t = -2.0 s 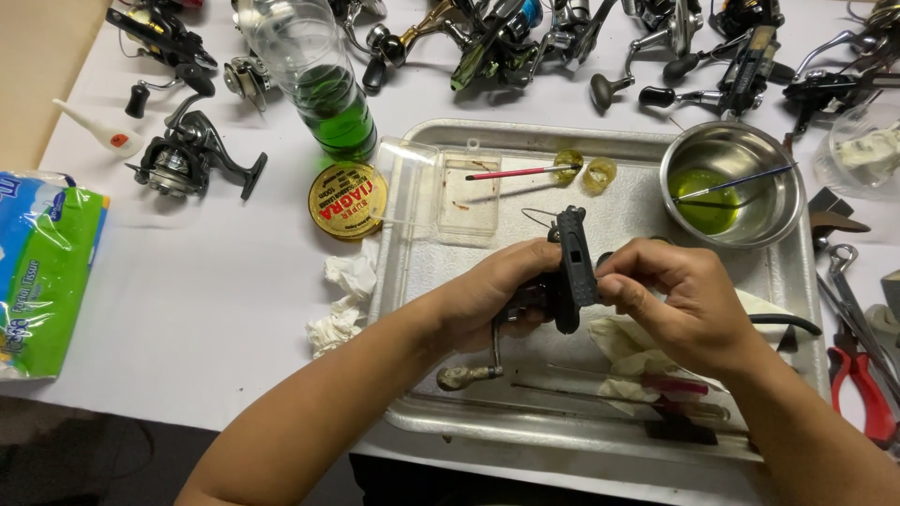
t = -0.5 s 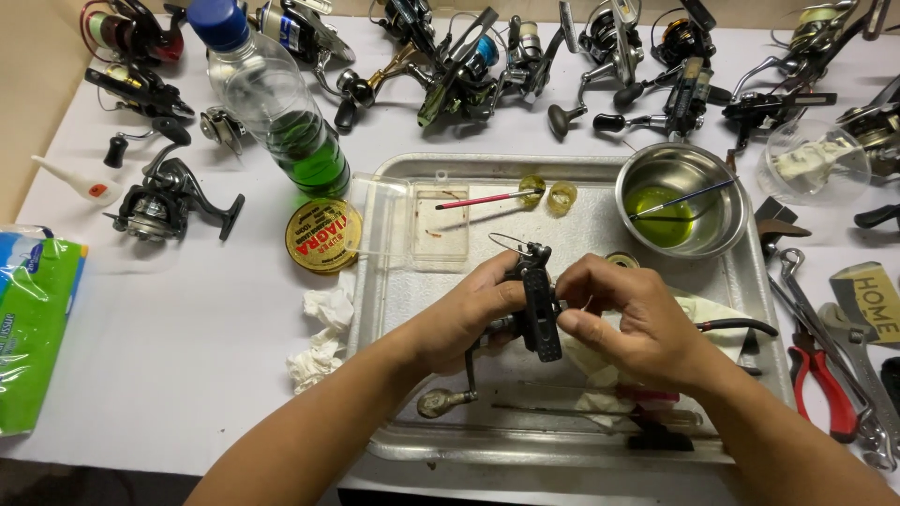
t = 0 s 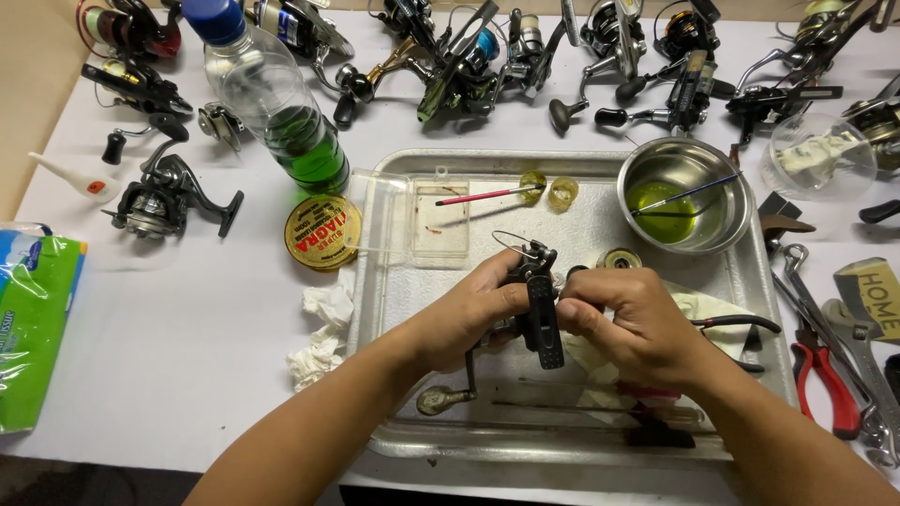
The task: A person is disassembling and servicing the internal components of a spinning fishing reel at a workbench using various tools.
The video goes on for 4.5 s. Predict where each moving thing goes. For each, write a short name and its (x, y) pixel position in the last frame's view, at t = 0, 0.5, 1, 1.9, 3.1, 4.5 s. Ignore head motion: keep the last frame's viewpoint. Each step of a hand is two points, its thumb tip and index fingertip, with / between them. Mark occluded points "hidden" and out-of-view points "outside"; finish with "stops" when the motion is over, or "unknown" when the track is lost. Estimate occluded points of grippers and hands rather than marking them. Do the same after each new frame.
right hand: (562, 292)/(572, 326) (557, 311)/(560, 302) (558, 312)/(562, 297) (565, 306)/(554, 279) (565, 309)/(564, 289) (571, 277)/(573, 330)

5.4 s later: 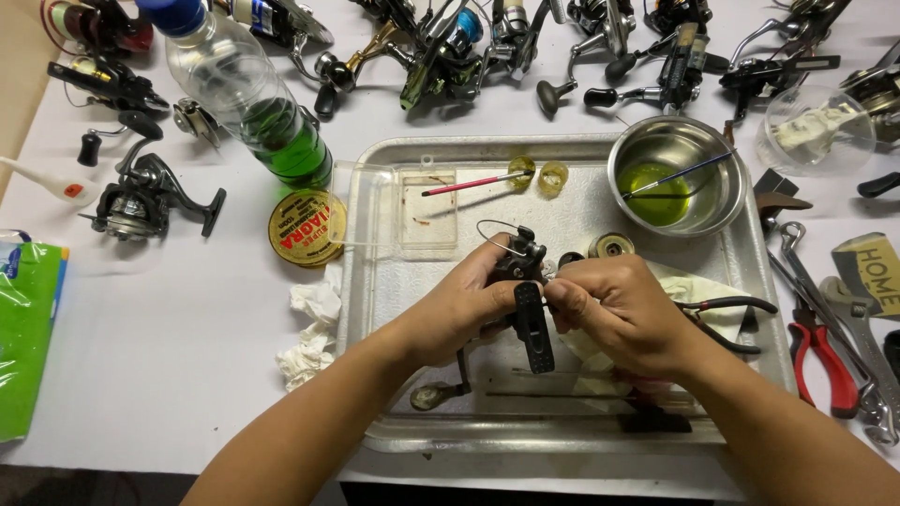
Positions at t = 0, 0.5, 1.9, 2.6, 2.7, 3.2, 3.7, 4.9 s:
left hand: (536, 290)/(542, 272) (543, 288)/(545, 270) (550, 299)/(551, 277) (545, 286)/(549, 269) (550, 291)/(554, 269) (554, 301)/(558, 276) (550, 297)/(552, 276) (554, 305)/(555, 282)
right hand: (552, 272)/(556, 327) (553, 281)/(540, 260) (554, 299)/(542, 277) (544, 297)/(530, 259) (544, 313)/(535, 263) (545, 336)/(540, 274) (547, 321)/(540, 276) (545, 338)/(544, 282)

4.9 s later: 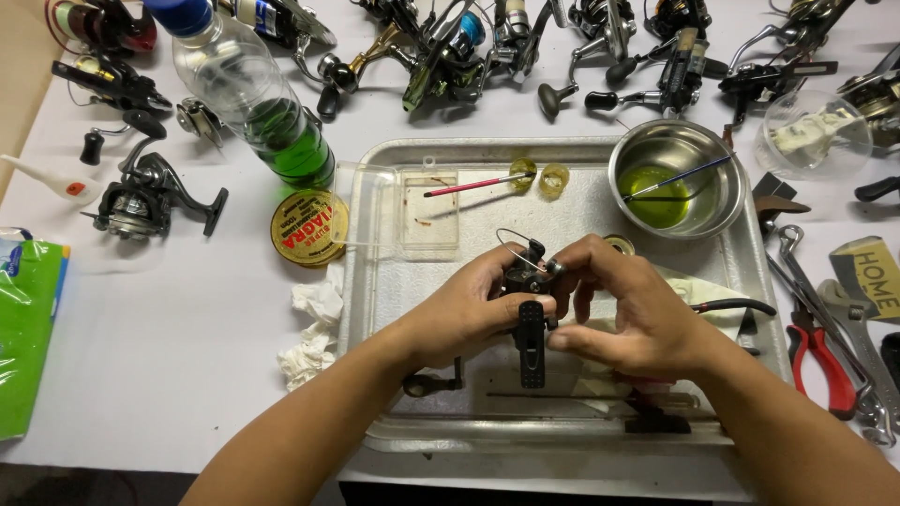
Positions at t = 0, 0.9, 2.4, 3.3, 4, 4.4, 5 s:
black spinning fishing reel: (527, 311) (526, 314) (518, 299) stops
left hand: (557, 307)/(557, 284) (552, 305)/(552, 282) (546, 280)/(543, 266) (535, 272)/(539, 257) (547, 282)/(550, 267) (549, 283)/(549, 262) (540, 279)/(532, 248)
right hand: (547, 340)/(546, 284) (556, 327)/(549, 286) (555, 310)/(550, 266) (541, 302)/(543, 271) (548, 303)/(539, 254) (548, 298)/(550, 254) (542, 283)/(540, 289)

